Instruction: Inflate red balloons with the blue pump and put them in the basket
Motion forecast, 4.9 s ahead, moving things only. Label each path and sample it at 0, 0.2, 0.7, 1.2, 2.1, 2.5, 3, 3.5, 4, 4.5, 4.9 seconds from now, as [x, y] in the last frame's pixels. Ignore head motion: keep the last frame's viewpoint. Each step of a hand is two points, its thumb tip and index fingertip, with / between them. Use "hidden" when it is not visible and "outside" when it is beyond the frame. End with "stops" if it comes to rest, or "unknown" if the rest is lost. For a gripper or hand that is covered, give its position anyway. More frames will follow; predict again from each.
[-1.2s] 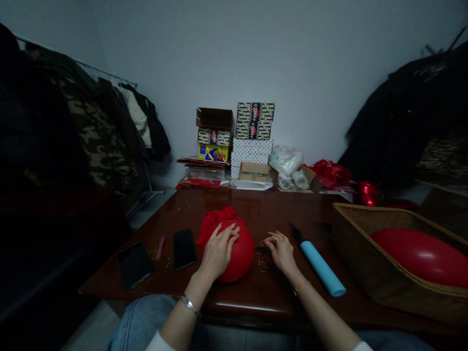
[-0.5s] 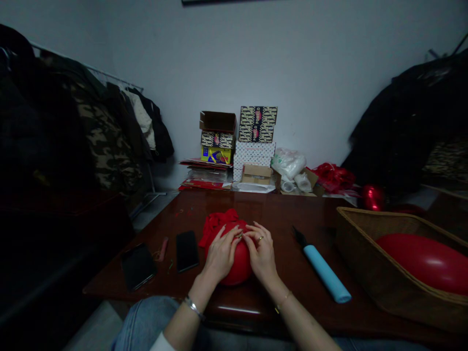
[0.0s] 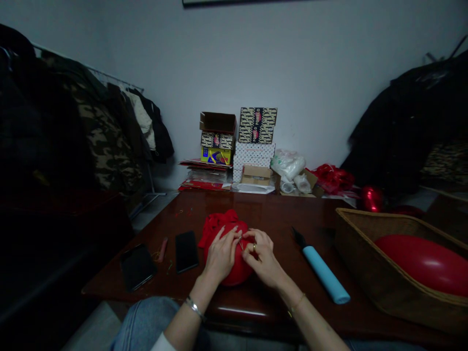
red balloon: [235, 260] [236, 261] [235, 259] [235, 260] [233, 256] [233, 257] [235, 260] [238, 262] [239, 264] [236, 277] [236, 274]
left hand: [236, 241]/[242, 238] [236, 244]/[244, 236] [239, 245]/[246, 239] [236, 240]/[242, 226] [229, 245]/[238, 241] [229, 247]/[239, 243] [229, 248]/[240, 245] [232, 251]/[238, 257] [226, 256]/[226, 264] [228, 245]/[239, 245] [245, 258]/[244, 234]
right hand: [244, 253]/[246, 260] [245, 247]/[239, 248] [246, 234]/[249, 222] [234, 245]/[235, 232] [238, 247]/[230, 250] [239, 246]/[232, 252] [238, 249]/[232, 253] [237, 254]/[232, 257] [239, 254]/[236, 255] [246, 249]/[237, 246] [245, 250]/[236, 243]

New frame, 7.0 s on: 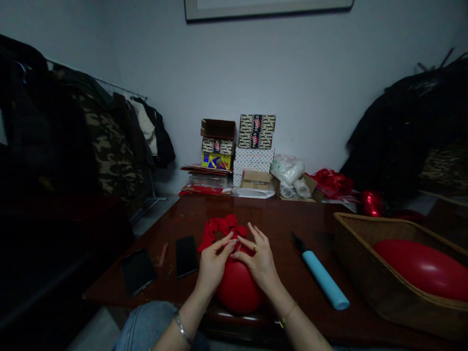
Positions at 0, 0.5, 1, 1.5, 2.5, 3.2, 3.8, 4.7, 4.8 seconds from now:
red balloon: [240, 283] [239, 279] [236, 281] [235, 282] [237, 282] [236, 282] [242, 265] [307, 233] [314, 230]
left hand: [233, 245]/[236, 242] [230, 251]/[232, 247] [231, 253]/[236, 249] [229, 250]/[231, 248] [238, 252]/[245, 245] [235, 248]/[243, 247] [239, 248]/[247, 239] [307, 239]/[317, 229] [317, 238]/[327, 226]
right hand: [235, 250]/[238, 236] [237, 248]/[236, 251] [237, 250]/[237, 252] [237, 252]/[235, 254] [238, 249]/[232, 251] [238, 255]/[238, 249] [242, 288]/[257, 234] [305, 258]/[326, 222] [314, 255]/[336, 219]

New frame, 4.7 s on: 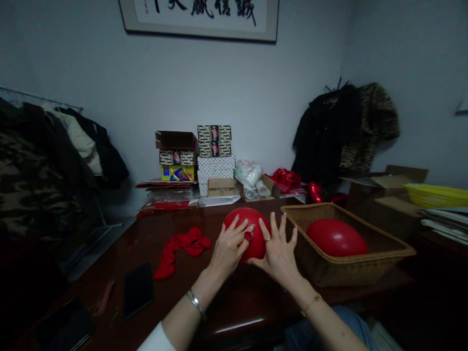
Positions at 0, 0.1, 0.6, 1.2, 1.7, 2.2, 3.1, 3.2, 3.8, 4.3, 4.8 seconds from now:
red balloon: [247, 234] [252, 230] [273, 217] [292, 206] [307, 207] [315, 206] [306, 209] [305, 209] [307, 214] [307, 214] [312, 214]
left hand: [246, 240]/[253, 229] [253, 237]/[260, 225] [278, 223]/[286, 213] [300, 213]/[308, 205] [313, 213]/[323, 204] [314, 220]/[322, 214] [319, 235]/[324, 232] [320, 236]/[324, 232] [303, 228]/[307, 227] [259, 229]/[259, 218] [220, 246]/[218, 232]
right hand: [250, 257]/[261, 221] [256, 252]/[268, 217] [279, 235]/[294, 204] [298, 224]/[315, 196] [313, 222]/[330, 196] [330, 226]/[328, 201] [302, 204]/[307, 194] [302, 204]/[305, 192] [301, 208]/[303, 196] [293, 209]/[297, 195] [252, 233]/[253, 220]

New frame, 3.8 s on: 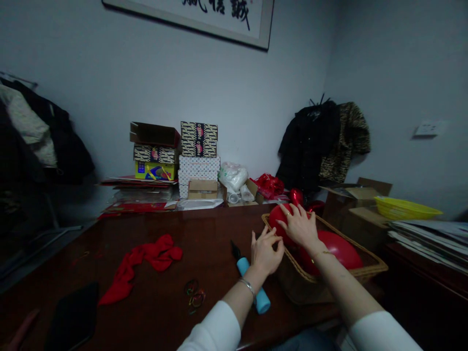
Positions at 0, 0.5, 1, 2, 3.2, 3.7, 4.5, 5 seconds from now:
red balloon: hidden hidden hidden [137, 255] [152, 271] [154, 272] [156, 273] [145, 279]
blue hand pump: [250, 280] [250, 280] [250, 280] [244, 277] [199, 311] [197, 311] [190, 315] [186, 317]
left hand: [281, 243]/[285, 241] [233, 244]/[235, 230] [187, 264]/[186, 245] [148, 262]/[155, 262] [149, 271]/[148, 269] [152, 269]/[150, 269] [156, 268]/[164, 270] [157, 267]/[161, 274]
right hand: [280, 219]/[283, 206] [272, 220]/[277, 205] [225, 248]/[228, 232] [240, 287]/[245, 267] [210, 323]/[203, 293] [208, 323]/[199, 293] unknown

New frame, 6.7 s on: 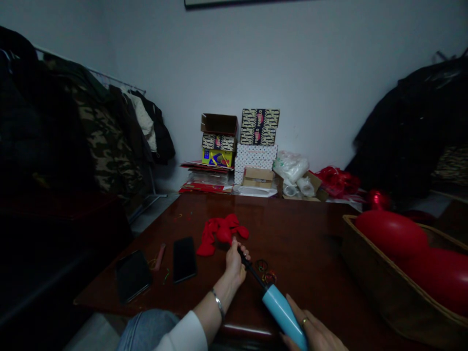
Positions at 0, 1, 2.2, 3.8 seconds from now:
blue hand pump: [279, 309] [261, 284] [280, 306] [292, 323]
right hand: [289, 334]/[286, 296] [272, 302]/[270, 271] [296, 329]/[289, 295] unknown

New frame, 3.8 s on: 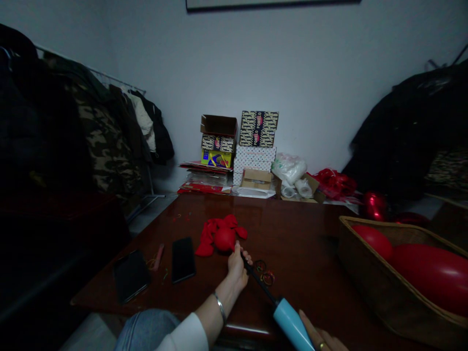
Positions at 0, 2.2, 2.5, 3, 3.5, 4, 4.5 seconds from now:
red balloon: [225, 240] [227, 245] [226, 243] [215, 235] [215, 236] [217, 239] [211, 235]
blue hand pump: [290, 322] [278, 306] [273, 301] [279, 310] [279, 308] [263, 290] [268, 299]
left hand: [238, 240]/[241, 250] [244, 246]/[247, 258] [244, 245]/[246, 256] [232, 236]/[235, 247] [232, 238]/[234, 247] [236, 241]/[238, 252] [228, 234]/[230, 244]

